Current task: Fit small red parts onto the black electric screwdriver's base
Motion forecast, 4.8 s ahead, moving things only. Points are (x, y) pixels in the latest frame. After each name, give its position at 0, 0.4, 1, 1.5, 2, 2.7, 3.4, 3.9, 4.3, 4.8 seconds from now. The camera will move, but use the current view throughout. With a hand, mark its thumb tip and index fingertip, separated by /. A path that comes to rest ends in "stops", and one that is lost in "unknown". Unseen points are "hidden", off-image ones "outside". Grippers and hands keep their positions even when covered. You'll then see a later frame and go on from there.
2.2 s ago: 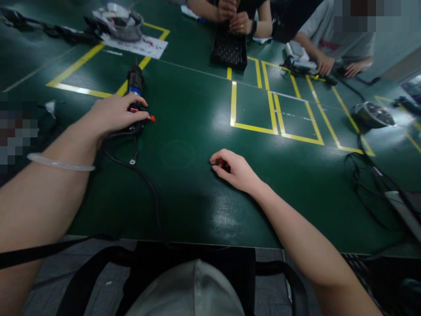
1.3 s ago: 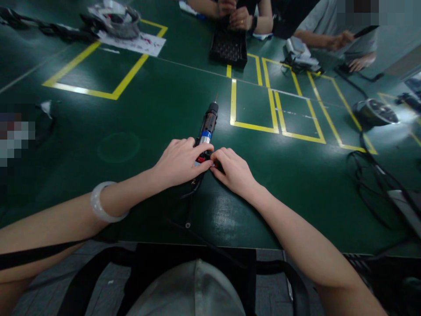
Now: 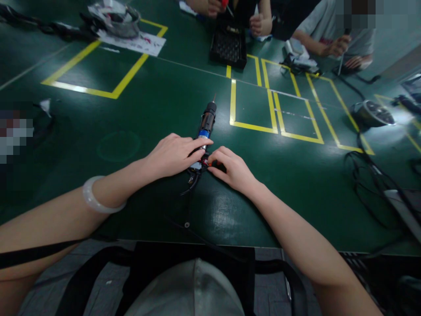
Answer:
black and blue electric screwdriver: (203, 140) (203, 140) (203, 140) (203, 139) (203, 139) (189, 119) (126, 88) (146, 99) (162, 107) (183, 118)
small red switch part: (207, 162) (208, 163) (206, 162) (204, 161) (205, 163) (189, 142) (136, 102) (157, 115) (173, 126) (195, 140)
left hand: (205, 150)/(210, 140) (205, 152)/(211, 141) (205, 152)/(210, 141) (205, 150)/(211, 142) (204, 157)/(210, 142) (187, 137)/(193, 124) (133, 92)/(130, 85) unknown
right hand: (210, 168)/(209, 168) (211, 170)/(208, 167) (211, 166)/(208, 167) (209, 166)/(207, 168) (211, 170)/(207, 168) (217, 164)/(214, 165) (218, 162)/(215, 164) stops

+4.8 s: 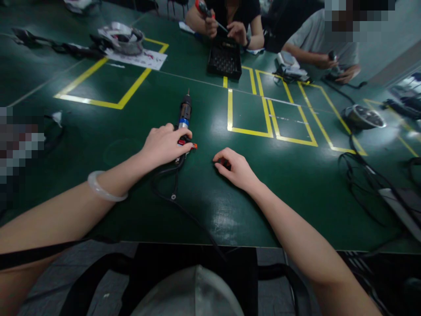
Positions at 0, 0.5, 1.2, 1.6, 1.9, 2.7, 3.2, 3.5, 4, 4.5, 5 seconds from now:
black and blue electric screwdriver: (184, 126) (206, 143) (203, 141) (203, 141) (202, 141) (202, 140) (164, 109) (122, 97) (118, 98) (130, 103) (176, 125)
small red switch part: (195, 146) (214, 164) (210, 163) (206, 162) (206, 162) (204, 162) (163, 128) (128, 114) (136, 120) (147, 126) (191, 150)
left hand: (193, 144)/(190, 137) (210, 160)/(210, 152) (203, 151)/(209, 145) (203, 152)/(209, 144) (203, 151)/(210, 144) (200, 156)/(206, 144) (162, 121)/(167, 113) (125, 104)/(126, 100) (132, 110)/(125, 101) (144, 119)/(138, 109) (190, 143)/(183, 130)
right hand: (217, 165)/(214, 164) (215, 169)/(213, 166) (213, 168)/(214, 169) (209, 168)/(210, 169) (209, 166)/(207, 168) (211, 171)/(211, 168) (219, 164)/(218, 164) stops

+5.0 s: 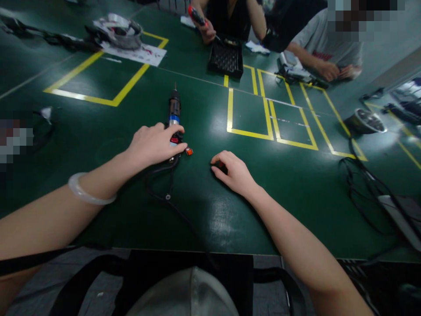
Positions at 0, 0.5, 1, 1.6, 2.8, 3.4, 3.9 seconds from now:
black and blue electric screwdriver: (174, 125) (199, 144) stops
small red switch part: (189, 151) (209, 170) (209, 169) (213, 162) (202, 166) stops
left hand: (188, 144)/(181, 130) (206, 166)/(204, 152) (199, 157)/(206, 148) (198, 157)/(205, 148) (197, 157)/(204, 147) (198, 157)/(206, 146) (200, 163)/(205, 147)
right hand: (214, 168)/(213, 167) (204, 175)/(207, 170) (212, 172)/(209, 170) (214, 162)/(215, 160) (205, 170)/(207, 172) (206, 170)/(202, 171) (206, 174)/(206, 174)

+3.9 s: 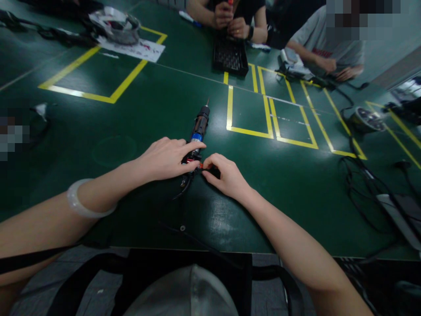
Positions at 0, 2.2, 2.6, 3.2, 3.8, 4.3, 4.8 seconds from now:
black and blue electric screwdriver: (196, 140) (126, 98) (148, 109) (197, 139) stops
small red switch part: (201, 166) (138, 122) (163, 134) (206, 162) (210, 164) (213, 159) (202, 161)
left hand: (199, 161)/(204, 145) (137, 115)/(135, 102) (166, 129)/(160, 118) (204, 156)/(203, 147) (199, 153)/(205, 144) (198, 154)/(204, 144) (197, 153)/(201, 143)
right hand: (205, 172)/(205, 172) (213, 168)/(210, 165) (212, 168)/(209, 165) (205, 172)/(207, 165) (214, 167)/(209, 166) (213, 161)/(217, 159) (206, 165)/(206, 168)

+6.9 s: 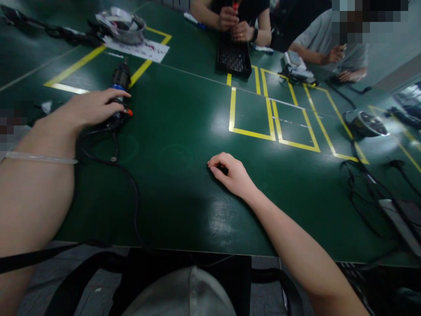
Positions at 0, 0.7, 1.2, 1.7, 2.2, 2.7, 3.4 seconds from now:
black and blue electric screwdriver: (119, 93) (143, 103) (189, 131) (201, 142) stops
small red switch part: (130, 112) (158, 130) (197, 162) (205, 171) (209, 165) (202, 165) (198, 165)
left hand: (123, 104)/(127, 96) (158, 121)/(149, 110) (199, 155)/(195, 138) (201, 158)/(206, 149) (197, 154)/(204, 148) stops
right hand: (213, 168)/(211, 170) (212, 168)/(210, 170) (206, 171)/(205, 162) (204, 172)/(204, 168) (211, 168)/(213, 166) (204, 169)/(206, 170) (203, 171)/(201, 171)

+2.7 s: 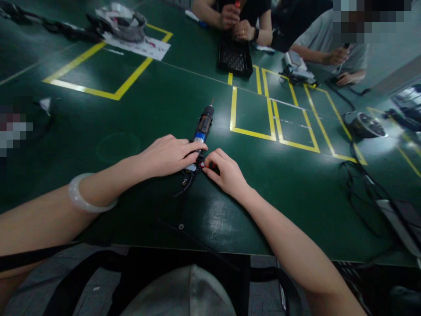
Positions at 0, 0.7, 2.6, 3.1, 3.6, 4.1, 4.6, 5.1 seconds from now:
black and blue electric screwdriver: (199, 140) (199, 140) hidden (160, 111) (197, 136) stops
small red switch part: (203, 164) (199, 164) hidden (175, 135) (206, 161) (219, 156) (215, 158) (203, 162)
right hand: (205, 168)/(207, 169) (204, 171)/(202, 170) (210, 170)/(210, 173) (210, 170)/(208, 171) (206, 168)/(206, 162) (220, 155)/(223, 157) (215, 159)/(220, 158) (204, 165)/(206, 167)

